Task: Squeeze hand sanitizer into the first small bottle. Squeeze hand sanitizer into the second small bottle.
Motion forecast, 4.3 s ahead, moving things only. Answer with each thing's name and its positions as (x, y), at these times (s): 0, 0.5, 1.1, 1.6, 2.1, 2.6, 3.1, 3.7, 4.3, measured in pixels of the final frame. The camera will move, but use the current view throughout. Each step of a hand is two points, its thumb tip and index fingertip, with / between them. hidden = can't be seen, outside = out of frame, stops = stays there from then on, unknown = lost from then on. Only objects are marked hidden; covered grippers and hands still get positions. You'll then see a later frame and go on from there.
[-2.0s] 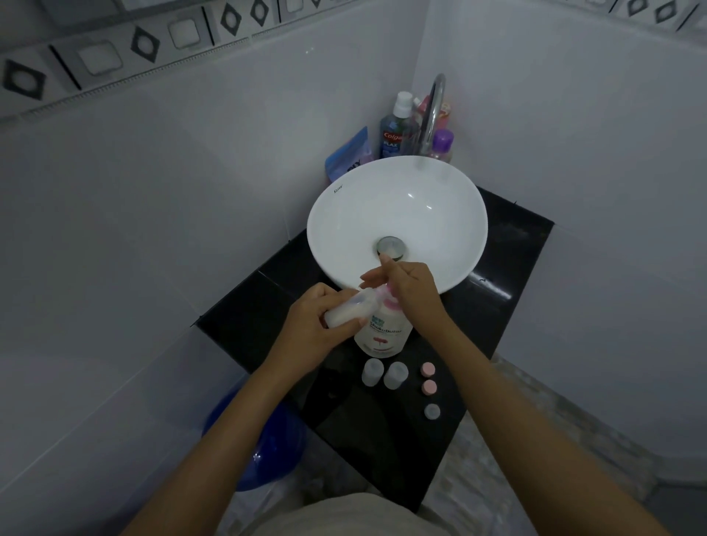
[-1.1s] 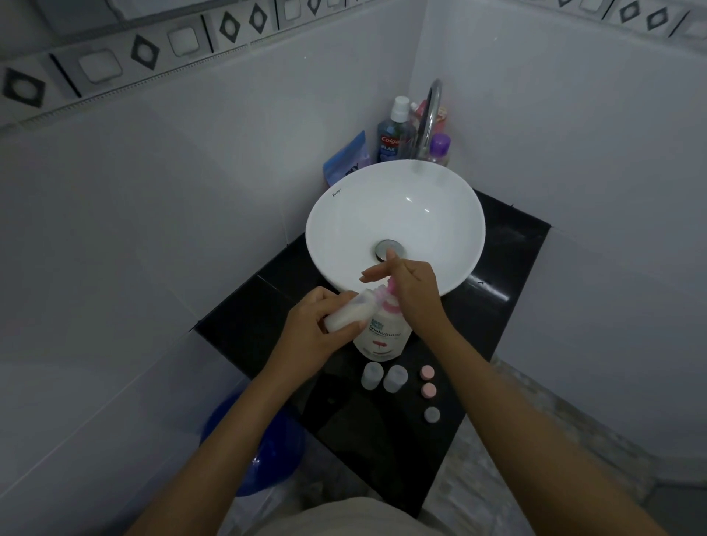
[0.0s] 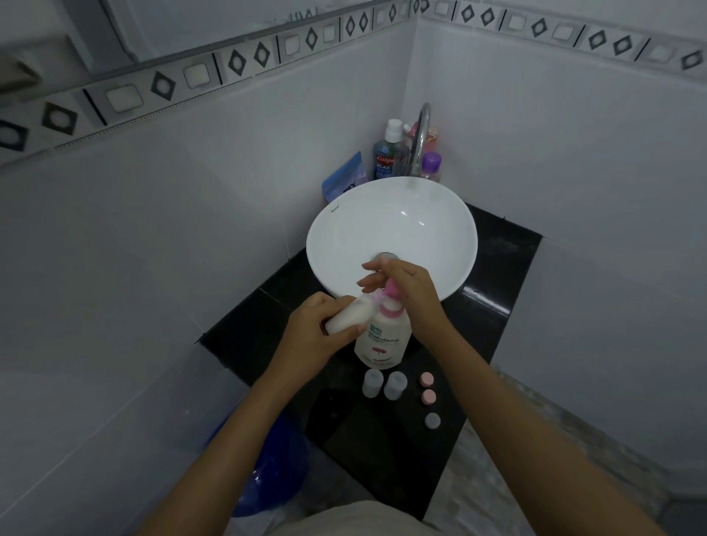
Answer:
small clear plastic bottle: (351, 315) (352, 317) (354, 313) (346, 377) stops
small clear plastic bottle: (372, 384) (372, 384) (372, 384) (372, 384) (372, 384) (372, 382) (349, 325) (355, 312) (354, 312)
left hand: (363, 324)/(359, 292) (364, 326)/(358, 296) (360, 330)/(360, 300) (352, 391)/(352, 367) (353, 401)/(349, 360) (379, 387)/(376, 363) (363, 332)/(357, 306) (371, 316)/(364, 291) (370, 319)/(363, 293)
right hand: (382, 260)/(365, 269) (394, 264)/(372, 279) (392, 264)/(372, 277) (395, 265)/(371, 283) (394, 266)/(370, 286) (395, 264)/(370, 287) (391, 262)/(373, 276) (392, 263)/(374, 282) (392, 268)/(370, 290)

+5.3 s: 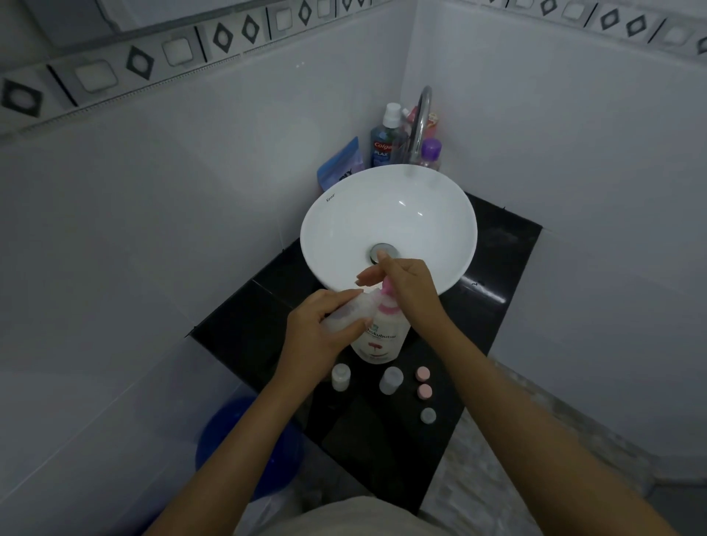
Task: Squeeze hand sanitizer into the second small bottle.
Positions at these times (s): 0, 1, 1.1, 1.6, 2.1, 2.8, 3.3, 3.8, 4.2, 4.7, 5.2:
small clear plastic bottle: (351, 311) (353, 311) (352, 310) (355, 311) (356, 313) (353, 309) (357, 311) (357, 311) (361, 314) (351, 318) (360, 331)
left hand: (368, 317)/(359, 288) (368, 317)/(360, 289) (369, 315)/(359, 285) (370, 316)/(362, 287) (371, 320)/(361, 290) (369, 316)/(364, 286) (372, 319)/(366, 291) (375, 319)/(365, 292) (378, 321)/(368, 297) (367, 327)/(358, 300) (373, 342)/(365, 312)

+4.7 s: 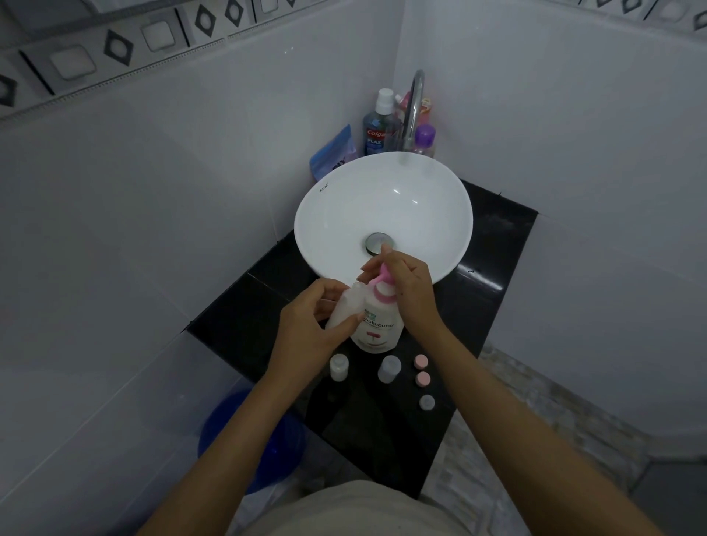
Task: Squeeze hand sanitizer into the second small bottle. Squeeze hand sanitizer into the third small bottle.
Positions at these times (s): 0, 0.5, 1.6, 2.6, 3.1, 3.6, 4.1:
small clear plastic bottle: (347, 307) (356, 320) (361, 371) stops
small clear plastic bottle: (389, 369) (389, 369) (389, 369) (379, 356) (341, 312) (349, 302) (352, 301)
left hand: (363, 316)/(353, 290) (370, 331)/(361, 302) (376, 385)/(367, 355) (389, 368)/(382, 346) (360, 312)/(353, 285) (368, 305)/(359, 280) (369, 308)/(362, 288)

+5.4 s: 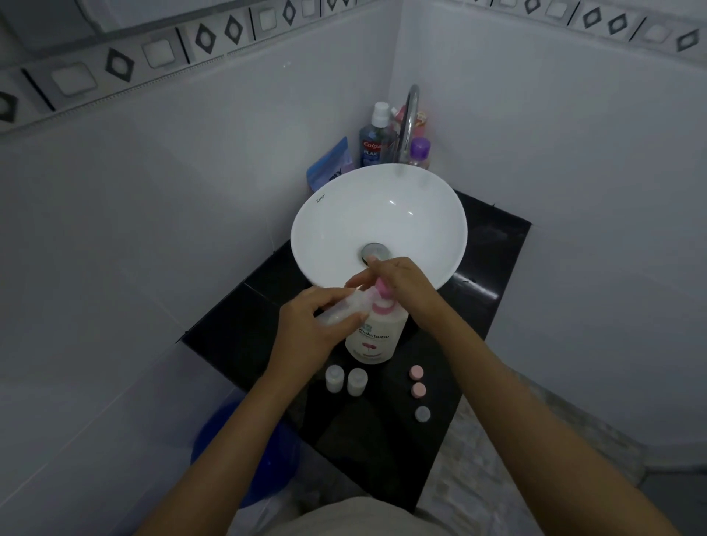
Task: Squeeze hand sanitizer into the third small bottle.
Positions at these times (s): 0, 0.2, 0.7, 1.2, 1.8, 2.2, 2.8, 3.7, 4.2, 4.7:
small clear plastic bottle: (346, 307) (346, 307) (346, 304) (344, 304) (345, 307) (346, 306) (345, 310) (342, 312) (336, 314) (339, 332)
left hand: (364, 310)/(357, 290) (363, 311)/(355, 289) (361, 309)/(355, 286) (362, 309)/(356, 286) (364, 311)/(357, 289) (363, 311)/(356, 288) (361, 317)/(353, 293) (357, 320)/(348, 292) (352, 323)/(345, 299) (354, 339)/(350, 317)
right hand: (366, 255)/(348, 282) (375, 255)/(352, 282) (375, 254)/(354, 279) (373, 253)/(352, 278) (371, 255)/(351, 283) (369, 254)/(351, 282) (373, 257)/(352, 281) (370, 252)/(353, 269) (383, 252)/(365, 266) (392, 261)/(372, 273)

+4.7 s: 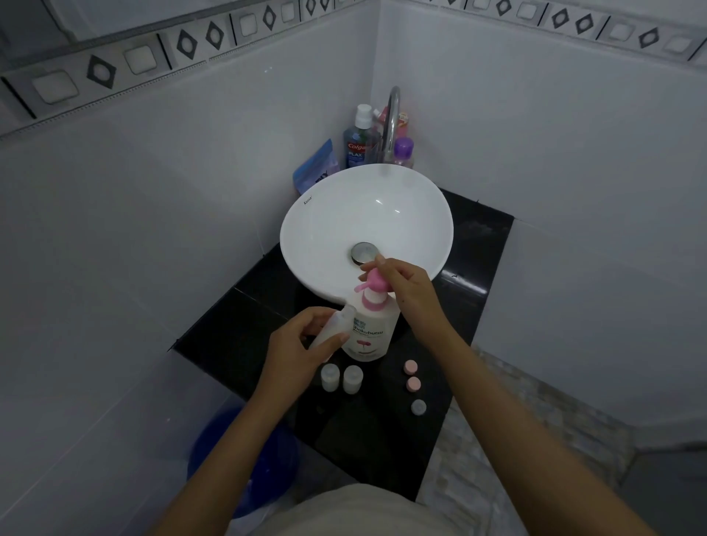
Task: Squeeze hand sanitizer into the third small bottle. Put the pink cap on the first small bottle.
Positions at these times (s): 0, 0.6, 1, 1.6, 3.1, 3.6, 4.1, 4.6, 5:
small clear plastic bottle: (333, 329) (338, 357) (338, 368) (348, 376) (351, 383) (351, 388) stops
small pink cap: (410, 367) (410, 367) (410, 367) (390, 367) (391, 381) (391, 388) stops
left hand: (348, 335)/(343, 314) (344, 363)/(346, 339) (343, 370)/(345, 345) (355, 379)/(359, 358) (363, 385)/(369, 364) (365, 390)/(370, 369) stops
right hand: (381, 257)/(363, 270) (404, 349)/(414, 345) (409, 364)/(416, 365) (393, 364)/(389, 354) (391, 379)/(386, 364) (390, 385)/(389, 375) (391, 371)/(389, 386) (388, 384)/(387, 369) (386, 384)/(382, 376)

